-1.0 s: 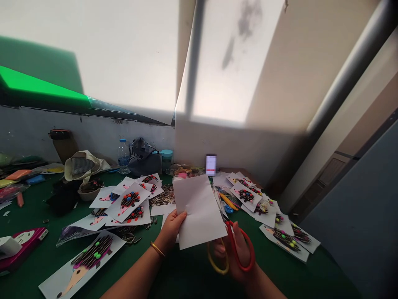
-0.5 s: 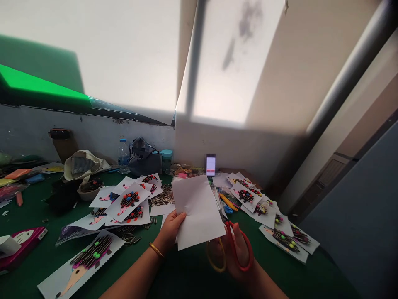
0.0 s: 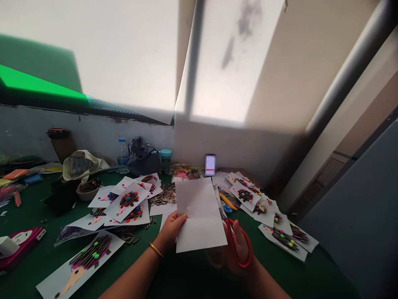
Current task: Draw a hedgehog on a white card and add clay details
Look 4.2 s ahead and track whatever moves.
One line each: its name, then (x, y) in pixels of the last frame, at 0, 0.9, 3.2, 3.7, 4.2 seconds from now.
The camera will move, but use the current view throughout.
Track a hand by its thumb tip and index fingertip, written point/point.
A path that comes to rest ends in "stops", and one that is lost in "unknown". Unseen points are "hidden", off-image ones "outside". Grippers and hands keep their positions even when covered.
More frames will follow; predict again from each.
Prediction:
scissors with red and yellow handles: (229, 228) hidden (249, 232) stops
white paper card: (200, 215) (202, 220) (165, 191) (188, 203) (199, 210)
left hand: (189, 215)/(190, 214) (193, 218)/(193, 219) (156, 199)/(159, 197) (177, 205)/(180, 205) (188, 215)/(191, 211)

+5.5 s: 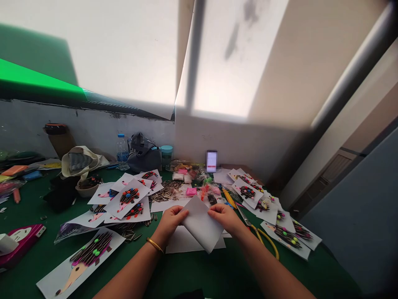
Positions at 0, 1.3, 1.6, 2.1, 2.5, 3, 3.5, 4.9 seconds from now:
white paper card: (203, 223) (196, 217) (198, 217) (197, 225) (199, 223) (197, 217) (199, 240) (198, 226)
left hand: (190, 211)/(189, 212) (194, 218)/(195, 211) (192, 213)/(192, 214) (185, 206)/(189, 209) (186, 206)/(189, 206) (189, 209)/(190, 211) (196, 226)/(199, 229) (187, 208)/(187, 211)
right hand: (207, 212)/(208, 214) (203, 214)/(204, 216) (205, 214)/(206, 216) (204, 223)/(206, 223) (207, 221)/(210, 224) (207, 218)/(206, 214) (204, 221)/(204, 227) (219, 215)/(217, 219)

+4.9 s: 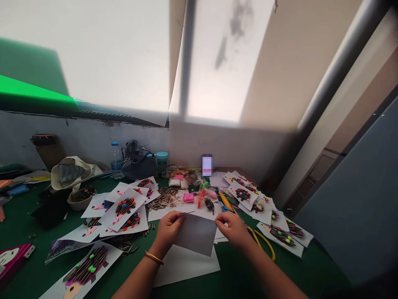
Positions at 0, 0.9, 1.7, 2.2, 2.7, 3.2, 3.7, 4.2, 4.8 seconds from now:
scissors with red and yellow handles: (250, 230) (250, 230) (239, 233) (216, 257) (214, 258) (214, 258) (211, 255) (208, 253) (208, 252)
white paper card: (197, 233) (189, 207) (178, 206) (174, 204) (174, 204) (174, 204) stops
left hand: (186, 215)/(186, 218) (186, 215)/(186, 213) (177, 211)/(175, 204) (172, 210)/(169, 207) (171, 210)/(169, 207) (172, 210)/(169, 207) (174, 213)/(172, 211) (173, 211)/(171, 208) (168, 208)/(168, 207)
right hand: (217, 220)/(215, 225) (226, 229)/(222, 220) (238, 243)/(237, 225) (220, 264)/(207, 257) (218, 263)/(205, 258) (218, 262)/(205, 258) (215, 255)/(202, 256) (212, 249)/(198, 251) (216, 242)/(198, 249)

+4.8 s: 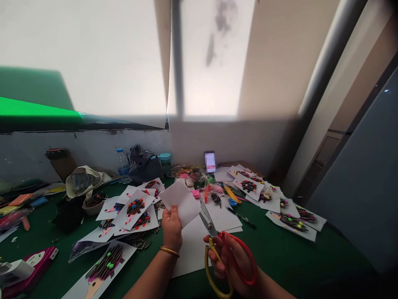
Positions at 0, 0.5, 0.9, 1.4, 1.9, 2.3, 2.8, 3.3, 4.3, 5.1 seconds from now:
scissors with red and yellow handles: (217, 241) (218, 241) (217, 236) (218, 234) (217, 236) (216, 235) (219, 231) (221, 231) (222, 227) (229, 223)
white paper card: (180, 203) (181, 203) (189, 206) (188, 207) (190, 208) (190, 209) (193, 209) (196, 211) (199, 213) (200, 213)
left hand: (175, 204)/(175, 203) (175, 204)/(175, 201) (183, 206)/(183, 205) (184, 206)/(183, 205) (185, 206)/(184, 207) (184, 207)/(182, 207) (188, 208)/(189, 207) (192, 209)/(191, 208) stops
right hand: (223, 230)/(207, 238) (223, 230)/(208, 241) (224, 225)/(206, 234) (223, 224)/(208, 234) (224, 225)/(207, 234) (223, 224)/(207, 234) (224, 220)/(210, 229) (227, 221)/(214, 232) (225, 216)/(217, 227) (231, 214)/(217, 217)

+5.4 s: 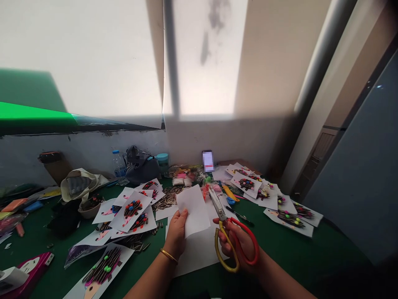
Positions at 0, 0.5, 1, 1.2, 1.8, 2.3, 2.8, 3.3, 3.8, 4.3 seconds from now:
scissors with red and yellow handles: (227, 226) (242, 217) (264, 223) stops
white paper card: (193, 210) (190, 209) (194, 211) (194, 212) (201, 213) (202, 228) (205, 226) stops
black pen: (241, 217) (241, 217) (241, 217) (241, 217) (241, 217) (241, 217) (241, 217) (241, 217) (229, 209) (218, 216)
left hand: (189, 209)/(190, 206) (187, 208)/(187, 207) (190, 209)/(189, 206) (190, 210)/(189, 205) (166, 203)/(173, 203) (202, 245)/(199, 216) (205, 253)/(202, 218) (210, 252)/(203, 218) (210, 250)/(202, 216) (203, 250)/(197, 214)
right hand: (226, 220)/(216, 220) (241, 220)/(240, 208) (268, 230)/(266, 220) (246, 220)/(244, 213) (217, 222)/(208, 215) (214, 241)/(205, 229) (212, 241)/(207, 228) (220, 235)/(209, 229) (239, 216)/(232, 209) (224, 229)/(220, 217)

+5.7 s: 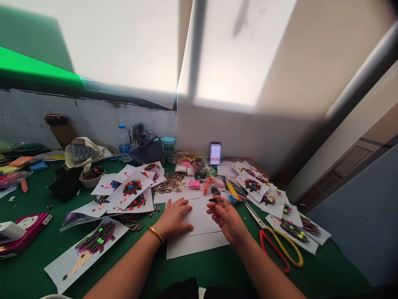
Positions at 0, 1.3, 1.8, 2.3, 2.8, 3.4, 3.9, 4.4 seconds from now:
black pen: (218, 199) (208, 222) (210, 220) (209, 222) (209, 221) (216, 218) (211, 219) (211, 219)
left hand: (192, 230)/(193, 209) (187, 221)/(192, 209) stops
right hand: (216, 205)/(214, 199) (198, 221)/(195, 223) (200, 218)/(197, 219) (198, 221)/(194, 223) (199, 221)/(196, 223) (205, 217)/(202, 220) (201, 218)/(198, 218) (202, 217)/(198, 216)

